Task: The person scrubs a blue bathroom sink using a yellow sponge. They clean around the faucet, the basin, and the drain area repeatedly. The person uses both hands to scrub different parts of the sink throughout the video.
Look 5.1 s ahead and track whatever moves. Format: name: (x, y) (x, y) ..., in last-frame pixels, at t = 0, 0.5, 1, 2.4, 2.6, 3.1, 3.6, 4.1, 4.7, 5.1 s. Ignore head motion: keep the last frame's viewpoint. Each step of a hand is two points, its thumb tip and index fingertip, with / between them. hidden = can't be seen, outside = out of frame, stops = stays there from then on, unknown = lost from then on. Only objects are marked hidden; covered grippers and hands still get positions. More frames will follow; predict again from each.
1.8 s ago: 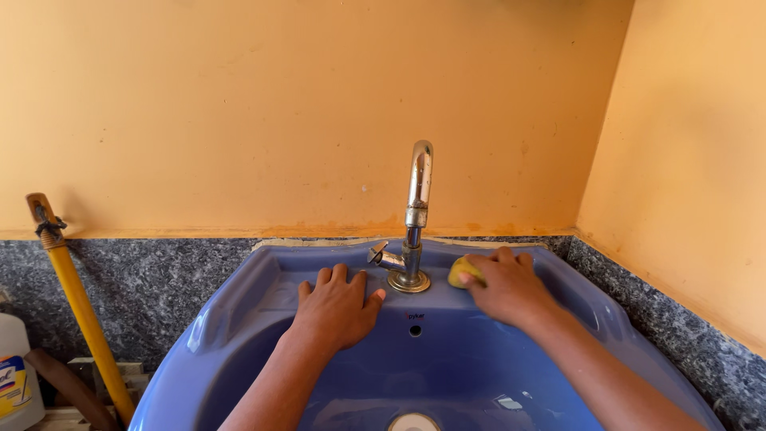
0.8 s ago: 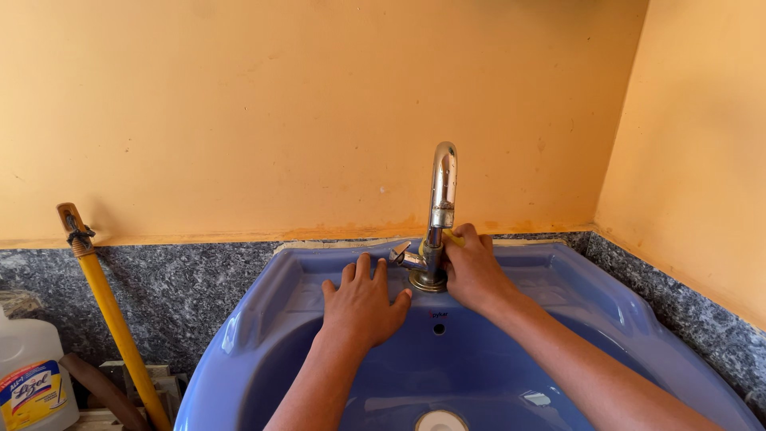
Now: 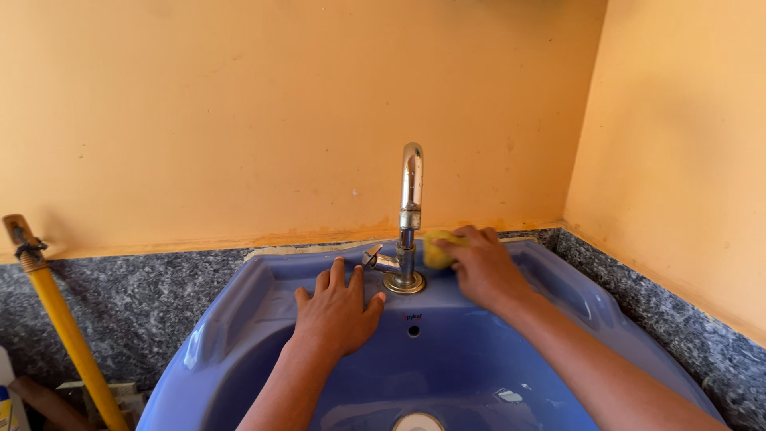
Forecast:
yellow sponge: (440, 248) (468, 247) (423, 245) (383, 242) (367, 238) (366, 233) (332, 249) (350, 246) (339, 258) (346, 230)
left hand: (379, 296)/(354, 267) (383, 296)/(358, 268) (363, 295)/(357, 250) (362, 266)/(371, 241) (350, 254)/(352, 234) (360, 263)/(375, 216) (319, 275)/(337, 243) (338, 274)/(358, 246) (328, 279)/(341, 262) (362, 268)/(374, 244)
right hand: (460, 270)/(438, 244) (483, 264)/(465, 240) (447, 265)/(426, 230) (468, 251)/(468, 210) (463, 256)/(464, 215) (458, 263)/(455, 227) (455, 271)/(450, 238) (448, 275)/(441, 245) stops

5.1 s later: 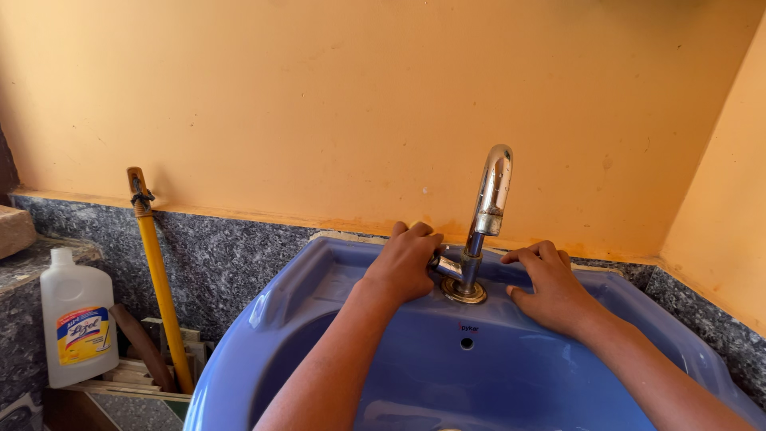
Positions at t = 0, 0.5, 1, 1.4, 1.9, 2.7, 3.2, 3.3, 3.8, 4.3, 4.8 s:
yellow sponge: (414, 227) (407, 251) (419, 252) (428, 252) (404, 273) (379, 426) outside outside outside outside outside
left hand: (425, 269)/(440, 246) (393, 269)/(403, 246) (416, 272)/(444, 250) (420, 267)/(440, 233) (388, 281)/(398, 263) outside/(396, 424) (421, 398)/(392, 389) (423, 400)/(388, 393) (413, 410)/(388, 396) (423, 407)/(392, 395) (422, 416)/(392, 403)
right hand: (510, 294)/(507, 261) (513, 296)/(509, 263) (514, 295)/(510, 264) (516, 296)/(513, 266) (517, 293)/(511, 267) outside/(407, 381) outside/(414, 400) outside/(433, 391) outside outside outside

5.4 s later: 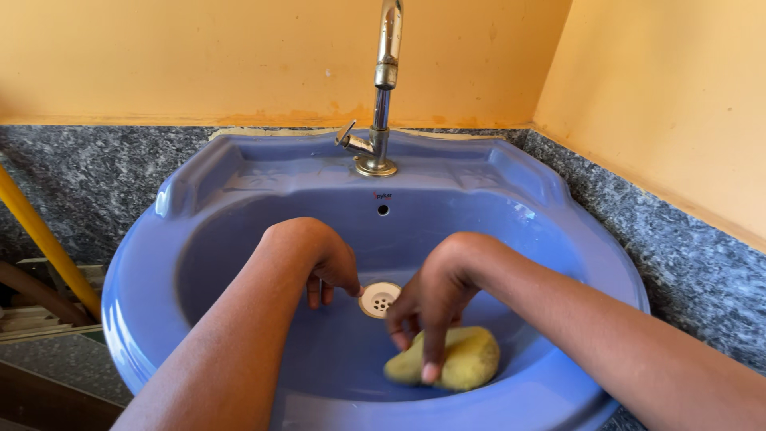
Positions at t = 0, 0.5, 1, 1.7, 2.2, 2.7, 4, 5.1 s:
yellow sponge: (450, 358) (480, 314) (400, 325) (365, 302) (367, 300) (361, 240) (383, 254) (468, 288)
left hand: (356, 297)/(326, 299) (351, 299)/(319, 302) (340, 287)/(324, 280) (336, 268)/(329, 259) (350, 268)/(342, 252) (335, 212)/(330, 194) (338, 217)/(343, 223) (361, 250)/(365, 253)
right hand: (438, 374)/(414, 347) (451, 349)/(448, 309) (375, 340)/(370, 297) (384, 335)/(353, 281) (395, 326)/(356, 288) (382, 263)/(350, 214) (411, 270)/(361, 244) (475, 280)/(441, 273)

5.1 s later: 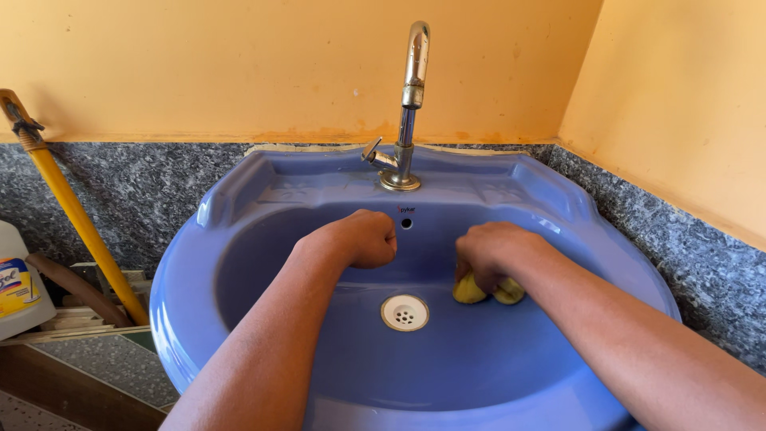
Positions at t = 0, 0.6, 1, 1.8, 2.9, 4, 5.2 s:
yellow sponge: (485, 289) (460, 288) (390, 249) (359, 279) (309, 293) (334, 237) (411, 205)
left hand: (381, 249)/(385, 252) (379, 256)/(380, 255) (348, 219)/(342, 204) (310, 240)/(321, 192) (308, 215)/(301, 200) (336, 200)/(318, 194) (357, 235)/(348, 191)
right hand: (492, 281)/(459, 273) (455, 304)/(439, 269) (401, 261)/(375, 225) (372, 269)/(347, 279) (337, 302)/(302, 279) (361, 232)/(346, 211) (432, 227)/(425, 187)

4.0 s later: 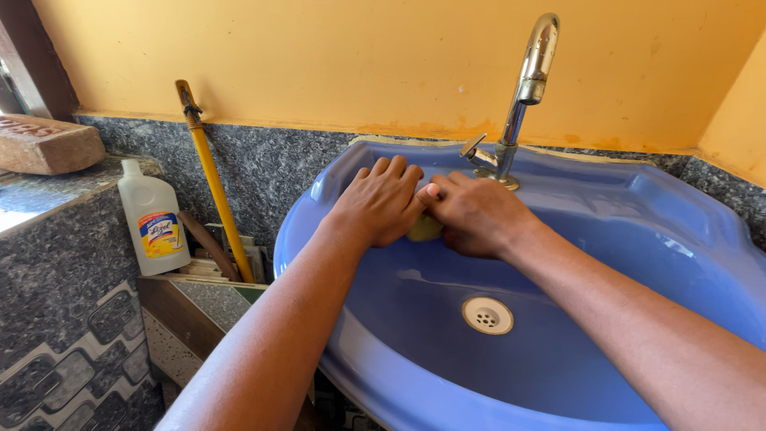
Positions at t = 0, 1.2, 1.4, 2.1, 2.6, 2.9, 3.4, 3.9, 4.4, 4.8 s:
yellow sponge: (424, 226) (509, 203) (522, 231) (537, 326) (596, 324) (589, 339) (563, 333) (555, 316) (595, 230) (569, 187)
left hand: (431, 190)/(413, 182) (445, 228)/(441, 182) (458, 237)/(466, 191) (455, 252)/(482, 181) (457, 253)/(481, 181) (457, 253)/(481, 182) (456, 252)/(483, 182) (457, 251)/(483, 182) (485, 213)/(467, 190) (473, 207)/(445, 187)
right hand: (451, 225)/(439, 202) (529, 228)/(527, 185) (540, 259)/(534, 205) (538, 304)/(550, 296) (579, 313)/(580, 300) (561, 326)/(576, 317) (554, 325)/(571, 316) (555, 305)/(566, 303) (581, 204)/(582, 207) (578, 190)/(590, 175)

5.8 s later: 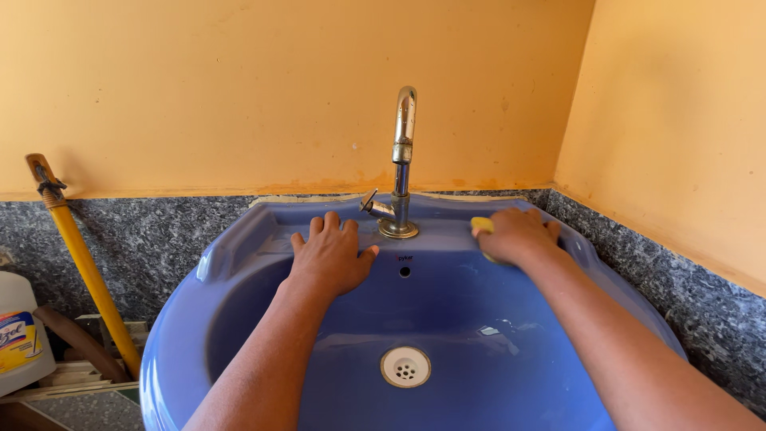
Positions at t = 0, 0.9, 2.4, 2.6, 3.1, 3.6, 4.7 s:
yellow sponge: (482, 229) (433, 237) (486, 235) (499, 241) (490, 251) (497, 237) (464, 226)
right hand: (472, 234)/(494, 227) (419, 247)/(430, 217) (473, 248)/(488, 218) (473, 247)/(493, 220) (502, 298)/(510, 223) (487, 277)/(517, 218) (454, 238)/(464, 218)

